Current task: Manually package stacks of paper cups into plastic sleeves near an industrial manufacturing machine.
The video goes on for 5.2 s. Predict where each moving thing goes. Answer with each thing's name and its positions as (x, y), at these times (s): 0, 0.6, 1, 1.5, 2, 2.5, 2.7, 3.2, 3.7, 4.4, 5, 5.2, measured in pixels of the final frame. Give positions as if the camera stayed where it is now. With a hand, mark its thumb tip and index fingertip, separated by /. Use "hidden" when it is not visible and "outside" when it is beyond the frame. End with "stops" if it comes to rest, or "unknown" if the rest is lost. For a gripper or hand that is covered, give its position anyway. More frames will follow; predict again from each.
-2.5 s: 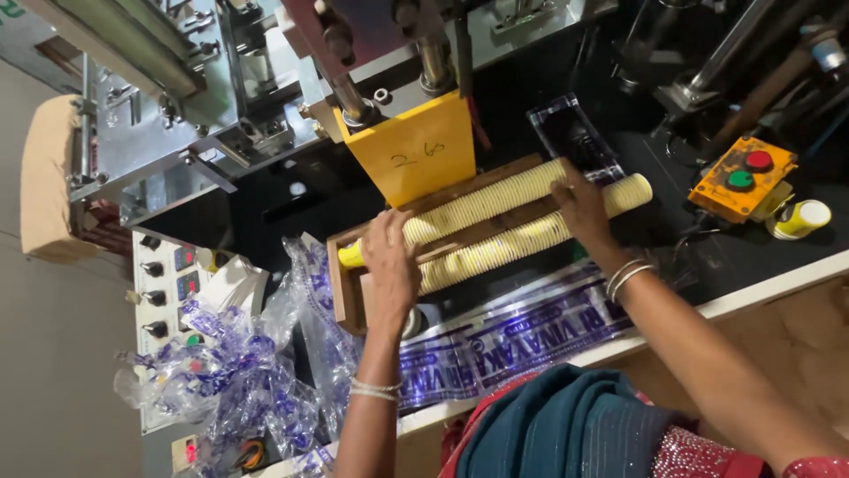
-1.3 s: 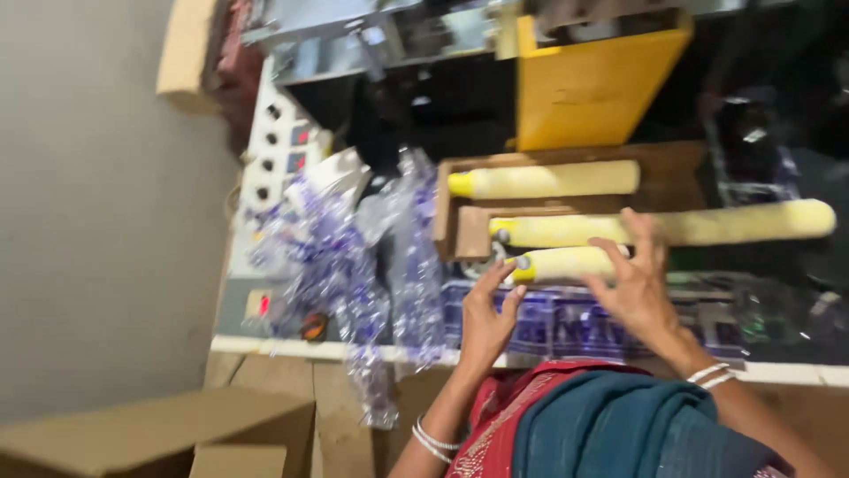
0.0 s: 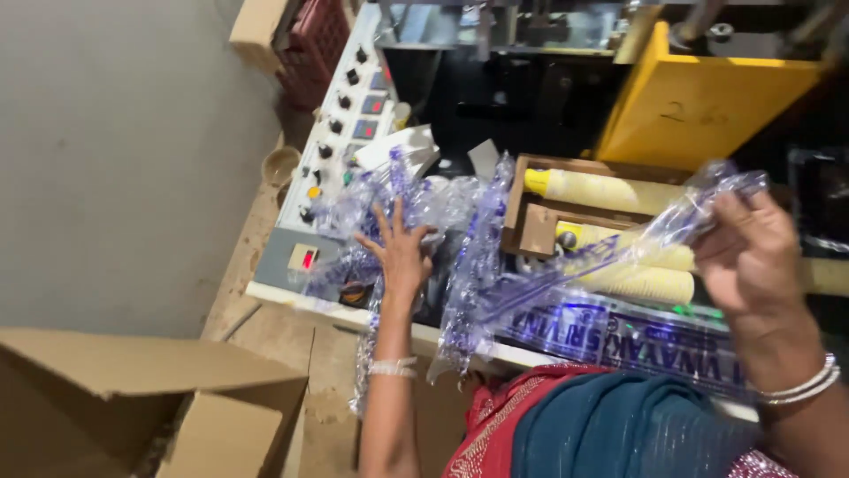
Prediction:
stack of yellow paper cups: (610, 193) (610, 193) (610, 193) (610, 193) (610, 193) (610, 193) (615, 211) (668, 297) (624, 317) (635, 334) (735, 302) (703, 242)
clear plastic sleeve with purple print: (624, 250) (685, 268) (724, 307) (710, 323) (715, 311) (659, 311) (646, 312) (727, 301) (685, 235) (653, 235) (736, 302) (708, 250)
left hand: (429, 257)/(435, 236) (544, 275)/(549, 283) (586, 258)/(573, 277) (592, 252)/(587, 261) (598, 244)/(593, 247) (539, 203)/(538, 208) (555, 204)/(549, 212) (617, 178)/(614, 182) (584, 168)/(575, 175) (633, 291)/(645, 286) (795, 341)/(782, 328) (810, 447)/outside
right hand: (718, 205)/(712, 202) (804, 251)/(822, 259) (679, 310)/(701, 279) (664, 294)/(660, 295) (633, 287)/(638, 266) (637, 243)/(635, 224) (665, 239)/(690, 195) (709, 260)/(665, 232) (640, 248)/(593, 240) (650, 271)/(627, 262) (772, 410)/(790, 385) (717, 383)/(733, 339)

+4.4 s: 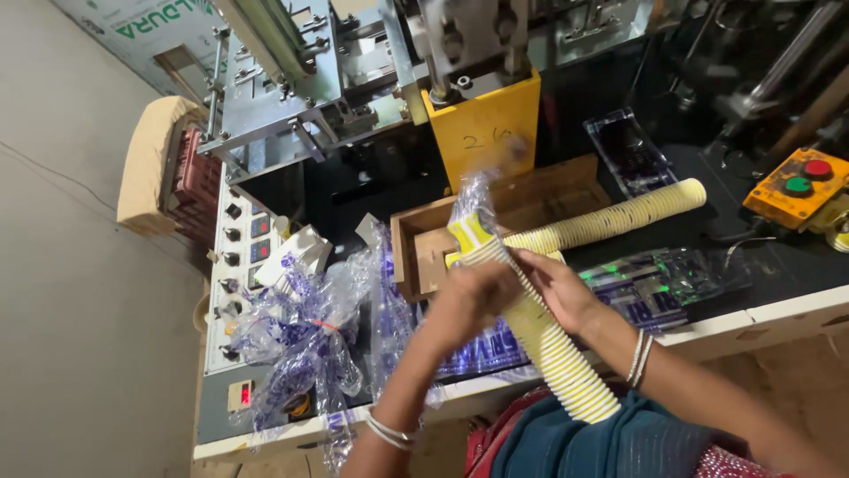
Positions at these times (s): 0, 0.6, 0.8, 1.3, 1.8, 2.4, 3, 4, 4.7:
stack of yellow paper cups: (533, 320) (559, 265) (511, 231) (576, 356) (580, 326) (602, 343) (469, 239) (531, 307) (454, 369)
clear plastic sleeve with purple print: (488, 239) (559, 265) (519, 236) (574, 357) (580, 315) (596, 335) (463, 232) (526, 300) (453, 367)
left hand: (500, 290)/(503, 283) (595, 281)/(584, 275) (646, 360)/(657, 316) (496, 300)/(493, 287) (550, 319)/(543, 297) (531, 379)/(514, 357) (376, 228)/(415, 254) (502, 307)/(492, 300) (397, 367)/(396, 364)
right hand: (521, 261)/(504, 261) (641, 334)/(632, 310) (596, 333)/(579, 294) (596, 267)/(577, 281) (648, 247)/(651, 225) (582, 293)/(569, 291) (476, 189)/(470, 179) (524, 352)/(506, 270) (499, 324)/(525, 334)

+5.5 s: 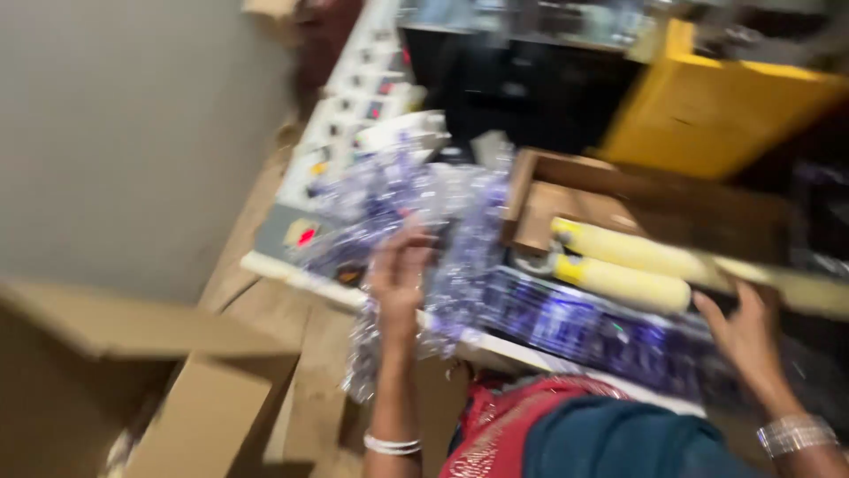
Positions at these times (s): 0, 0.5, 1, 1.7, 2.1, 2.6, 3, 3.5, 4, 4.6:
stack of yellow paper cups: (621, 284) (608, 295) (626, 215) (614, 188) (614, 188) (614, 188) (628, 196) (615, 196) (630, 190) (630, 190)
long stack of yellow paper cups: (703, 270) (703, 270) (703, 270) (700, 278) (634, 260) (671, 258) (671, 258) (671, 258) (710, 253) (684, 263)
short stack of yellow paper cups: hidden hidden hidden hidden outside (719, 220) (694, 213) hidden hidden hidden
left hand: (424, 261)/(421, 242) (564, 281)/(579, 256) (598, 237)/(625, 195) (706, 309)/(763, 281) (705, 293)/(761, 281) (657, 267)/(675, 260) (665, 223)/(696, 214) (673, 230)/(722, 220) (675, 263)/(710, 236) (605, 252)/(618, 234)
right hand: (695, 298)/(721, 278) (668, 320)/(709, 305) (671, 258)/(698, 245) (804, 319)/outside (777, 314)/(830, 296) (670, 230)/(714, 191) (724, 250)/(740, 239) (741, 251)/(757, 249) (798, 273)/(843, 273) outside

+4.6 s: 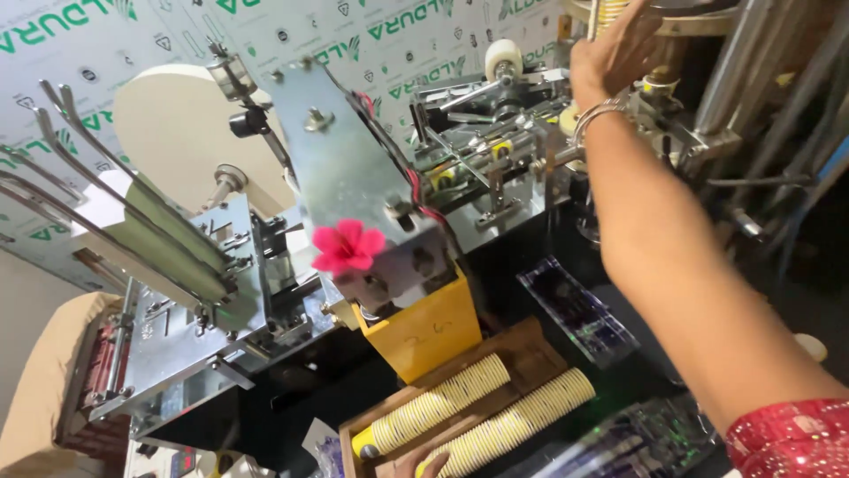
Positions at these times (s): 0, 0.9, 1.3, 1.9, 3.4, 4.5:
long stack of yellow paper cups: (511, 425) (485, 452) stops
long stack of yellow paper cups: (610, 16) (622, 386) (534, 452) stops
left hand: (456, 463)/(449, 442) outside outside outside outside outside
right hand: (576, 35)/outside outside/(522, 436) outside outside (397, 407)/(395, 399) outside/(557, 476)

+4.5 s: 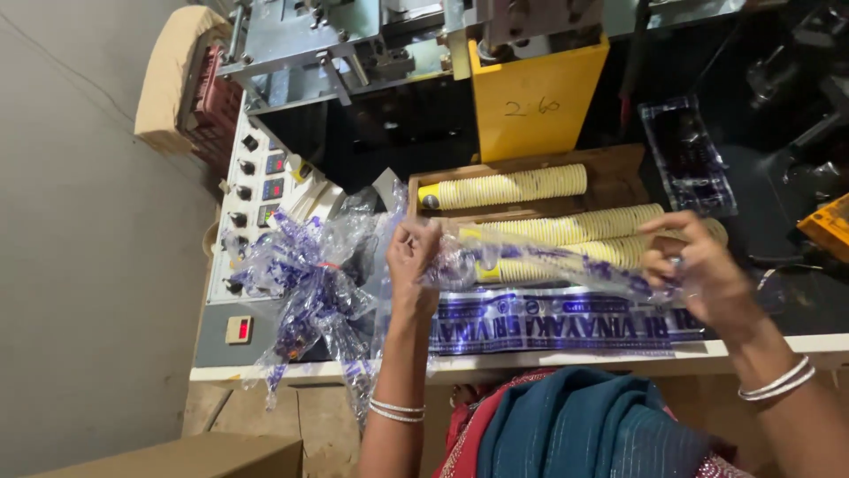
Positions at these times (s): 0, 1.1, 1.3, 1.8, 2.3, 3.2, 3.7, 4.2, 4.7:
stack of yellow paper cups: (503, 187) (526, 186) (535, 169) (566, 287) (567, 315) (569, 320) (588, 325) (618, 318) (647, 299)
clear plastic sleeve with purple print: (557, 262) (566, 238) (554, 227) (580, 225) (595, 233) (601, 252) (580, 237) (610, 310) (637, 297)
left hand: (438, 232)/(428, 238) (464, 201)/(461, 215) (440, 192)/(442, 209) (468, 188)/(473, 196) (495, 201)/(496, 208) (522, 181)/(524, 183) (584, 338)/(594, 334) (629, 369)/(629, 358) (690, 347)/(715, 328)
right hand: (691, 258)/(671, 250) (581, 209)/(583, 167) (591, 208)/(601, 164) (574, 225)/(542, 213) (560, 253)/(528, 250) (559, 276)/(528, 250) (594, 274)/(566, 262) (662, 385)/(641, 334) (686, 328)/(717, 295)

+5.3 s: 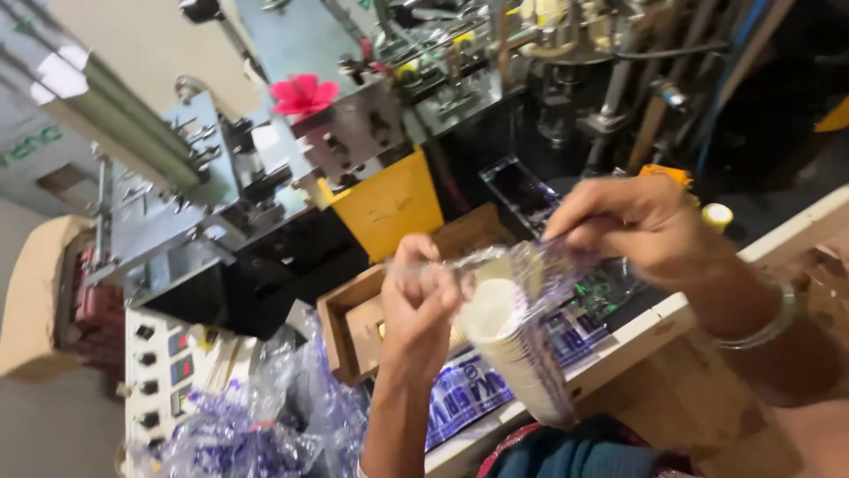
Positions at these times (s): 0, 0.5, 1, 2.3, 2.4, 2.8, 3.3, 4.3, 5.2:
stack of yellow paper cups: (515, 345) (499, 357) (608, 364) (517, 371) (502, 367) (479, 333) (462, 393) outside hidden
long stack of yellow paper cups: (453, 289) (453, 289) (453, 289) (453, 289) (453, 289) (453, 289) (453, 289) (453, 289) (420, 251)
clear plastic sleeve with purple print: (517, 325) (498, 344) (605, 357) (516, 362) (501, 360) (479, 329) (462, 391) outside hidden
left hand: (471, 300)/(448, 252) (446, 275)/(433, 266) (541, 399)/(549, 403) (509, 327)/(504, 327) (501, 333)/(492, 329) (465, 323)/(450, 321) (447, 373)/(438, 342) outside (374, 310)/(358, 276)
right hand: (570, 250)/(555, 242) (525, 273)/(513, 268) (610, 308)/(595, 294) (518, 315)/(511, 301) (518, 315)/(512, 300) (488, 378)/(465, 299) (468, 355)/(480, 349) (456, 302)/(452, 292) (496, 235)/(508, 213)

